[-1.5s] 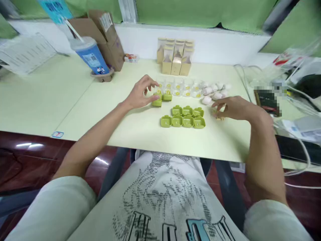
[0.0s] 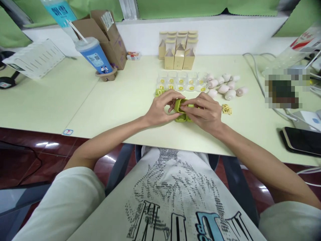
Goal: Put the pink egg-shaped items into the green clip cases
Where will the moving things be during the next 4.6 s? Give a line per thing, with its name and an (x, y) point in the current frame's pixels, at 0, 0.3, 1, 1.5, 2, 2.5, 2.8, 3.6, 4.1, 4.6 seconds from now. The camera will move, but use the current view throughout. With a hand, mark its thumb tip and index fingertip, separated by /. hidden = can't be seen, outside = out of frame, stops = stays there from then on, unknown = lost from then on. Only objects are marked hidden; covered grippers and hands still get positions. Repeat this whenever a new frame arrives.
green plastic case lid: (179, 106) (180, 108) (184, 106) (187, 105) (183, 101) (180, 93) (172, 95) stops
small yellow loop: hidden hidden hidden (182, 99) (180, 94) hidden hidden (171, 92) stops
left hand: (183, 114)/(187, 100) (186, 116)/(187, 103) (187, 118)/(188, 100) (187, 101)/(179, 104) (184, 97)/(176, 100) (162, 81)/(158, 79) (163, 101)/(163, 87) (164, 102)/(164, 91) stops
right hand: (184, 108)/(179, 111) (180, 110)/(179, 114) (183, 105)/(183, 99) (183, 105)/(186, 101) (184, 107)/(185, 98) (180, 96)/(178, 92) (172, 98)/(170, 95) (173, 100)/(168, 89) stops

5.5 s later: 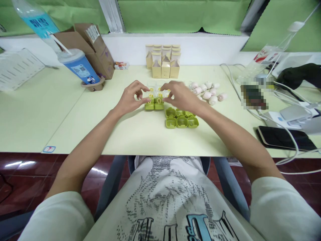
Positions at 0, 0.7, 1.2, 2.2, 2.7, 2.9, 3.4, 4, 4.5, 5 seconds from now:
green plastic case lid: (171, 113) (171, 113) (169, 114) (172, 114) (171, 112) (175, 109) (175, 113) (178, 115) (173, 117) (178, 101)
small yellow loop: hidden (214, 100) (183, 106) hidden hidden (175, 108) (174, 109) (173, 110) (171, 103) (170, 99)
left hand: (154, 100)/(150, 93) (173, 121)/(175, 117) (167, 121)/(167, 117) (173, 123)/(177, 108) (174, 122)/(175, 103) (173, 117)/(173, 102) (172, 119)/(177, 109) (170, 115)/(174, 109) (170, 110)/(163, 112) (147, 90)/(144, 91)
right hand: (164, 99)/(159, 93) (212, 104)/(206, 105) (180, 108)/(181, 106) (176, 116)/(173, 119) (176, 114)/(173, 116) (176, 108)/(178, 99) (173, 115)/(174, 108) (175, 117)/(178, 111) (173, 124)/(175, 112) (175, 105)/(177, 100)

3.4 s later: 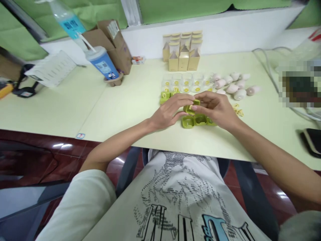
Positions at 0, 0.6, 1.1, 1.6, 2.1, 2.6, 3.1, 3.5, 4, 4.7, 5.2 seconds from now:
green plastic case lid: (192, 107) (195, 110) (189, 111) (195, 94) (184, 93) stops
green plastic case lid: (188, 123) (188, 123) (188, 123) (188, 123) (188, 123) (188, 123) (188, 122) (184, 110) (184, 108) (185, 105) (185, 111)
small yellow loop: (191, 103) (189, 104) (187, 97) (186, 92) (185, 89) stops
small yellow loop: hidden hidden hidden hidden hidden hidden hidden (236, 104) (223, 107) (211, 97) hidden
left hand: (187, 114)/(194, 103) (186, 110)/(190, 103) (186, 104)/(178, 106) (162, 83)/(158, 84) (161, 91)/(161, 90) (160, 88)/(160, 89) (187, 131)/(192, 113) (182, 116)/(189, 105) (182, 114)/(190, 104) (184, 113)/(189, 99) (185, 116)/(190, 103)
right hand: (189, 109)/(190, 102) (191, 112)/(194, 105) (189, 119)/(191, 106) (191, 99)/(194, 93) (187, 94)/(184, 94) (219, 88)/(217, 92) (231, 107)/(227, 107) (232, 107)/(225, 108) (227, 108)/(222, 104) (210, 96)/(204, 96) (188, 111)/(185, 113)

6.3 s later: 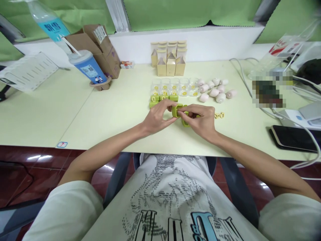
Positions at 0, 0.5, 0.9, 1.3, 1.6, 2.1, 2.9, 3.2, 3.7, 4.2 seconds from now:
green plastic case lid: (177, 111) (177, 114) (179, 108) (181, 112) (181, 115) (180, 116) (177, 102) (174, 104) stops
small yellow loop: hidden hidden (179, 107) (178, 108) (178, 109) (176, 109) hidden hidden (173, 98) (173, 98)
left hand: (179, 117)/(178, 106) (180, 120)/(179, 109) (178, 116)/(174, 99) (180, 122)/(183, 103) (179, 111)/(176, 111) (178, 108)/(172, 112) (155, 93)/(151, 91) (157, 92)/(152, 91) (156, 90)/(152, 89) (181, 129)/(187, 123)
right hand: (180, 111)/(176, 113) (180, 113)/(176, 117) (179, 109)/(181, 98) (178, 112)/(182, 107) (176, 117)/(183, 109) (176, 121)/(181, 112) (180, 106)/(174, 103) (177, 108)/(172, 104) (185, 98)/(181, 95) (211, 121)/(216, 116)

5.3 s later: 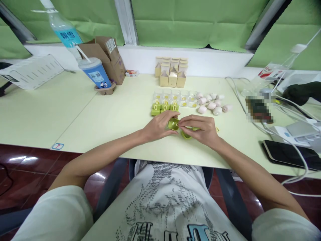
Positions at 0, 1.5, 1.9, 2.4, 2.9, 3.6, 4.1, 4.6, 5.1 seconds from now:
green plastic case lid: (174, 124) (179, 129) (183, 122) (182, 123) (182, 123) (182, 125) (182, 126) (186, 111) (185, 112)
small yellow loop: (178, 125) hidden (177, 119) hidden hidden hidden hidden (187, 107) (185, 106)
left hand: (180, 137)/(181, 116) (183, 140)/(185, 126) (179, 125)/(183, 115) (174, 122)/(177, 120) (174, 121)/(169, 122) (174, 122)/(170, 122) (176, 125)/(168, 124) (168, 109)/(166, 97) (157, 100)/(154, 100)
right hand: (178, 128)/(176, 131) (172, 131)/(178, 124) (178, 122)/(182, 118) (179, 124)/(181, 118) (178, 125)/(183, 119) (176, 127)/(182, 121) (175, 128)/(182, 122) (186, 116)/(187, 106) (186, 114)/(185, 112)

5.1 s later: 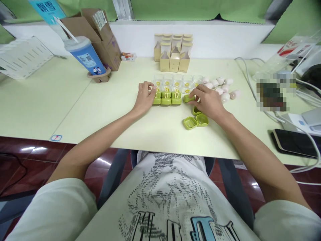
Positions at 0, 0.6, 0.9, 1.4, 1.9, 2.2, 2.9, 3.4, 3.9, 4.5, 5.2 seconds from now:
green plastic case lid: (190, 123) (190, 123) (190, 123) (190, 123) (190, 123) (190, 123) (178, 121) (175, 108) (176, 109) (176, 114) (177, 116)
small yellow loop: hidden hidden hidden hidden hidden (220, 108) (190, 105) (189, 103) (184, 108) hidden hidden
left hand: (156, 86)/(153, 86) (162, 101)/(154, 84) (158, 110)/(154, 84) (158, 107)/(153, 85) (166, 100)/(154, 79) (183, 135)/(188, 127) (176, 127)/(173, 126) (174, 118)/(177, 101) (175, 117)/(179, 100) (178, 125)/(183, 101) (180, 130)/(186, 101)
right hand: (189, 101)/(188, 99) (191, 99)/(187, 101) (192, 99)/(186, 99) (196, 95)/(191, 98) (209, 112)/(206, 113) (210, 113)/(208, 112) (188, 107)/(193, 108) (185, 108)/(185, 103) (179, 113)/(180, 110) (181, 115)/(177, 121) (182, 116)/(179, 122)

